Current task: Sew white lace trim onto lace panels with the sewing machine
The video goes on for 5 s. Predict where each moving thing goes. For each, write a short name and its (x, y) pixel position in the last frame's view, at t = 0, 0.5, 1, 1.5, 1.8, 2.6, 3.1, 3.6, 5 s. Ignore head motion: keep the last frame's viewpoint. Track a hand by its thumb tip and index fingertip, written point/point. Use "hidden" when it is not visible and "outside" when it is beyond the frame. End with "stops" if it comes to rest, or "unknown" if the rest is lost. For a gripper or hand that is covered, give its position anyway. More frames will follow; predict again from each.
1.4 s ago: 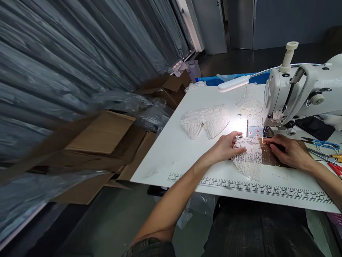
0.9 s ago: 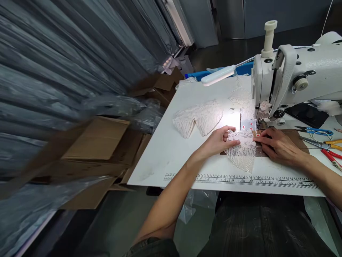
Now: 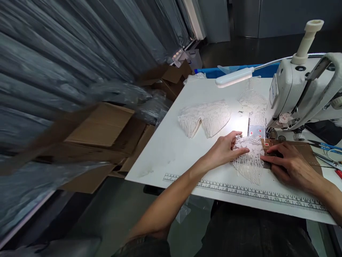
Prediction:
white lace panel: (250, 159) (249, 160) (248, 161) (251, 161) (254, 166) (254, 166) (255, 167) (256, 165) (257, 162)
left hand: (249, 150)/(243, 134) (243, 150)/(244, 135) (244, 144)/(244, 134) (253, 142)/(249, 141) (256, 146)/(252, 149) (263, 152)/(260, 136) (263, 151)/(262, 132) (262, 147)/(261, 132) (263, 144)/(263, 137)
right hand: (270, 162)/(258, 159) (271, 162)/(259, 160) (271, 162)/(259, 159) (278, 152)/(266, 147) (266, 153)/(262, 144) (265, 150)/(262, 133) (265, 148)/(262, 136) (266, 148)/(264, 135) (263, 159)/(278, 169)

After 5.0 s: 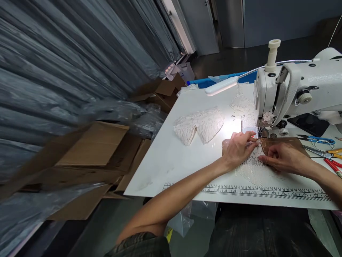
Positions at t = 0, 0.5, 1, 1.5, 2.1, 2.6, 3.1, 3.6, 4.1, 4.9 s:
white lace panel: (252, 160) (255, 162) (257, 161) (257, 163) (256, 163) (255, 162) (253, 152) stops
left hand: (256, 143)/(255, 136) (256, 144)/(256, 149) (259, 156)/(259, 147) (255, 156)/(259, 146) (258, 162)/(260, 146) (257, 162)/(258, 146) (254, 149)/(257, 136) (254, 147)/(255, 135) (254, 148)/(256, 139) (254, 146)/(257, 138)
right hand: (256, 156)/(271, 164) (266, 156)/(254, 155) (274, 151)/(267, 155) (268, 166)/(264, 170) (269, 166)/(262, 170) (269, 168)/(260, 171) (268, 150)/(259, 153) (265, 149)/(253, 145) (264, 154)/(254, 148) (265, 152)/(256, 149)

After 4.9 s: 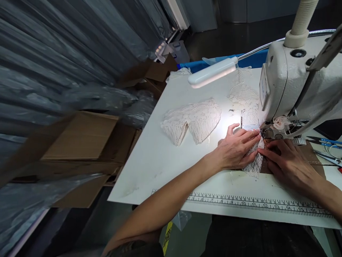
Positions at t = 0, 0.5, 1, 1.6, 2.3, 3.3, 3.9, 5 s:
white lace panel: (255, 155) (255, 155) (255, 154) (255, 154) (255, 153) (251, 142) (254, 143) (256, 145)
left hand: (257, 150)/(260, 139) (259, 151)/(260, 139) (259, 152)/(261, 139) (258, 152)/(260, 141) (259, 151)/(260, 138) (250, 122)/(253, 119) (257, 157)/(255, 158) (256, 154)/(261, 156)
right hand: (270, 158)/(258, 153) (269, 157)/(258, 152) (268, 156)/(258, 152) (268, 156)/(257, 152) (268, 157)/(259, 152) (277, 146)/(269, 136) (285, 159)/(272, 152) (267, 179)/(255, 166)

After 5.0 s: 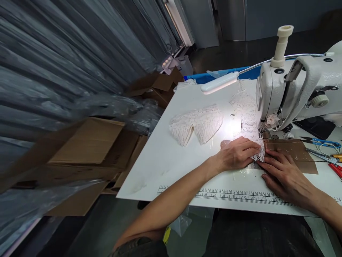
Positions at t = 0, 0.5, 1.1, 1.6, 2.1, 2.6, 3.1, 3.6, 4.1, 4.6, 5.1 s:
white lace panel: (254, 143) (254, 143) (253, 143) (253, 141) (253, 141) (252, 140) (251, 138) (251, 137) (253, 140) stops
left hand: (254, 151)/(259, 153) (258, 156)/(253, 159) (258, 156)/(258, 156) (259, 155)/(257, 157) (259, 157)/(256, 158) (258, 154)/(256, 156) (258, 149)/(258, 151) (254, 139)/(255, 144) (259, 149)/(256, 152) (259, 151)/(258, 153) (258, 153)/(257, 155)
right hand: (264, 173)/(253, 162) (266, 174)/(256, 167) (271, 169)/(259, 161) (271, 171)/(257, 163) (271, 148)/(260, 146) (270, 150)/(259, 146) (270, 146)/(260, 142) (268, 154)/(257, 150) (270, 159)/(257, 159) (268, 151)/(260, 143) (268, 151)/(260, 144)

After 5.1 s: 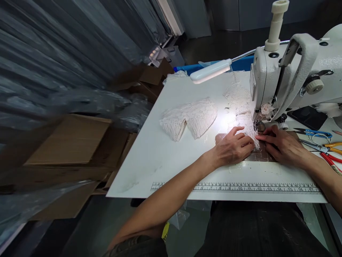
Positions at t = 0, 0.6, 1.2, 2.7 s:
white lace panel: (248, 133) (246, 129) (245, 126) (240, 117)
left hand: (253, 145)/(252, 148) (252, 149)/(248, 150) (249, 147)/(251, 143) (252, 140)/(252, 128)
right hand: (263, 143)/(255, 137) (264, 143)/(253, 140) (263, 140)/(253, 133) (265, 135)/(264, 127)

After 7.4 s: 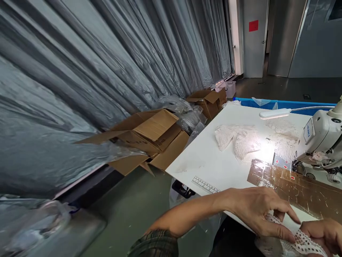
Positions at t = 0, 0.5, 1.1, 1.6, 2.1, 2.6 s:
white lace panel: (297, 241) (297, 190) (295, 188) (280, 190) (277, 189) (277, 188)
left hand: (305, 255)/(300, 232) (278, 171)/(274, 167) (288, 173)/(279, 177) (277, 180)/(274, 176) (275, 187)/(276, 172) (276, 183)/(276, 166)

